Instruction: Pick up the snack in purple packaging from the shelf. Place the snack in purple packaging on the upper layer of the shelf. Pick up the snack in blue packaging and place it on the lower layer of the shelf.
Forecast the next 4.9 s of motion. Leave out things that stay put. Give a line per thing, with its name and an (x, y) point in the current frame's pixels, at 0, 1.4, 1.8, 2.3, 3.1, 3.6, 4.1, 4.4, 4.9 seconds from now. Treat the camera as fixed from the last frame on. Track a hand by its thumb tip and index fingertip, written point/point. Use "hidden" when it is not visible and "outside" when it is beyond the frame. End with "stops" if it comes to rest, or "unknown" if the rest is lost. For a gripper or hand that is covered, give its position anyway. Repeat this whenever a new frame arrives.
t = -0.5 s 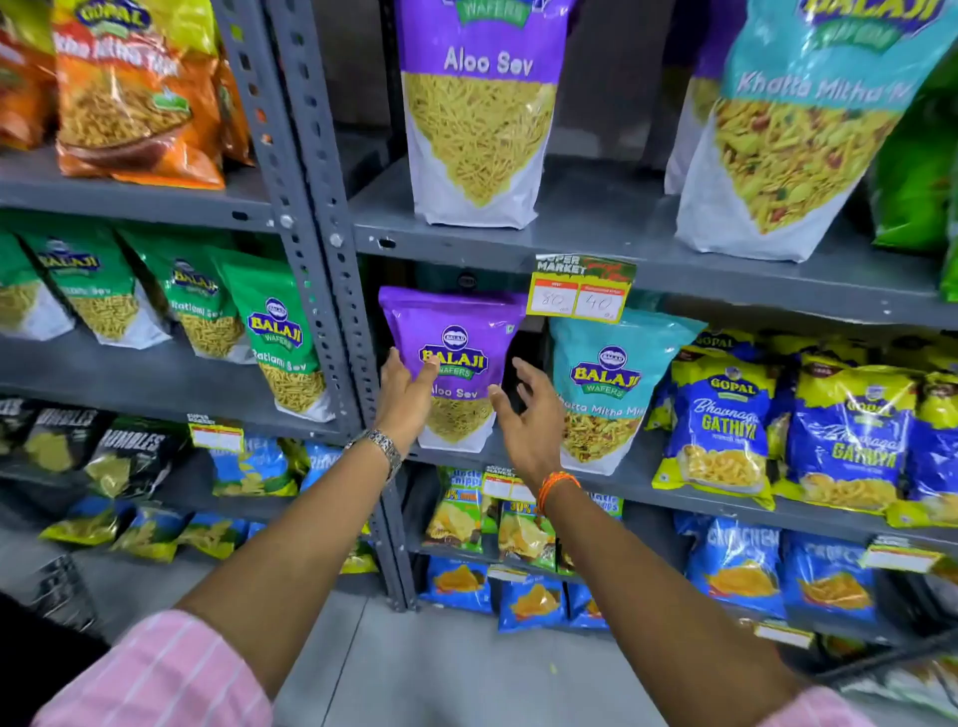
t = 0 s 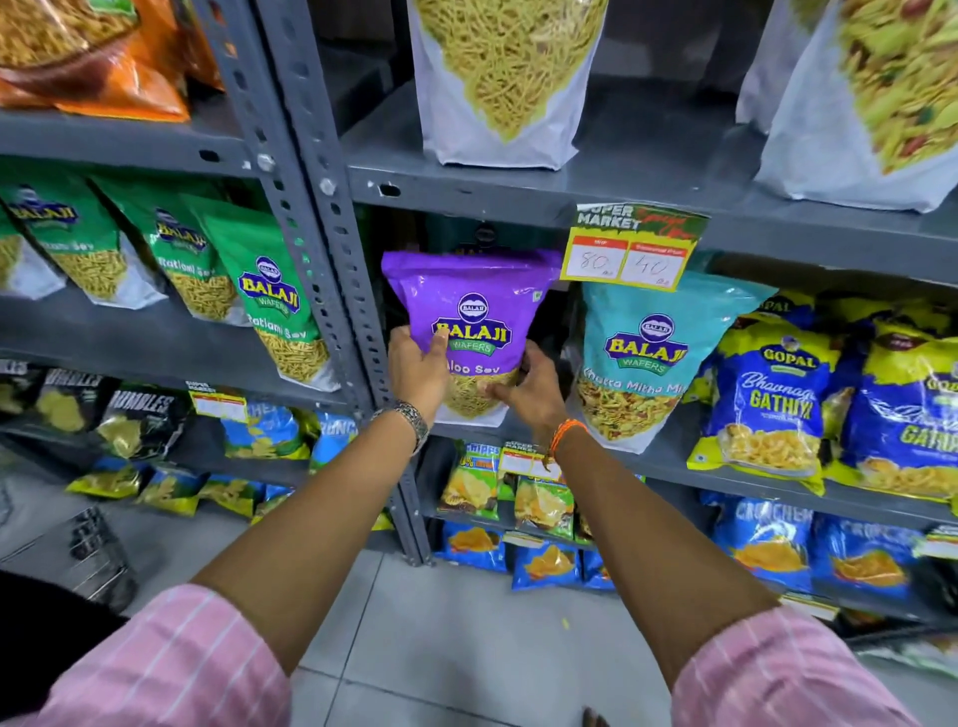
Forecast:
purple Balaji Aloo Sev snack bag: (470, 339) outside outside outside outside stops
teal-blue Balaji Khatta Mitha Mix snack bag: (880, 87) (880, 87) (880, 87) (880, 87) outside outside (844, 76) (523, 302) (488, 338)
left hand: (444, 328)/(430, 338) outside outside outside (944, 131)/(813, 38) outside/(890, 59) (770, 315)/(667, 183) (518, 422)/(446, 354) (474, 410)/(427, 375)
right hand: (480, 397)/(500, 353) outside outside (759, 13)/outside outside outside (950, 159)/outside (552, 362)/(594, 297) (490, 368)/(520, 330)

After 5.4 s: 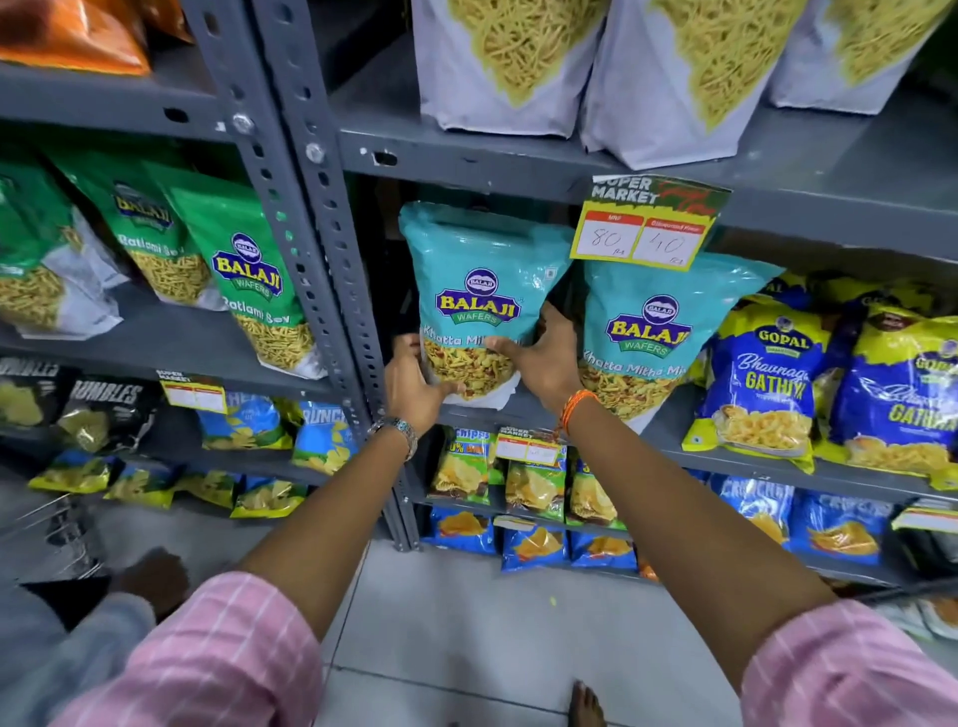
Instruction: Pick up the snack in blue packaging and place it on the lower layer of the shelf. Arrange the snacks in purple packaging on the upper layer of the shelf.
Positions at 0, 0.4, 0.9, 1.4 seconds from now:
purple Balaji Aloo Sev snack bag: (689, 63) (689, 63) (689, 63) outside
teal-blue Balaji Khatta Mitha Mix snack bag: (477, 310) (477, 309) (538, 304) (538, 304)
left hand: (465, 388)/(421, 352) (465, 393)/(407, 331) (545, 288)/(488, 203) (712, 76)/outside
right hand: (484, 340)/(516, 308) (489, 353)/(527, 315) (632, 310)/(658, 269) (756, 22)/outside

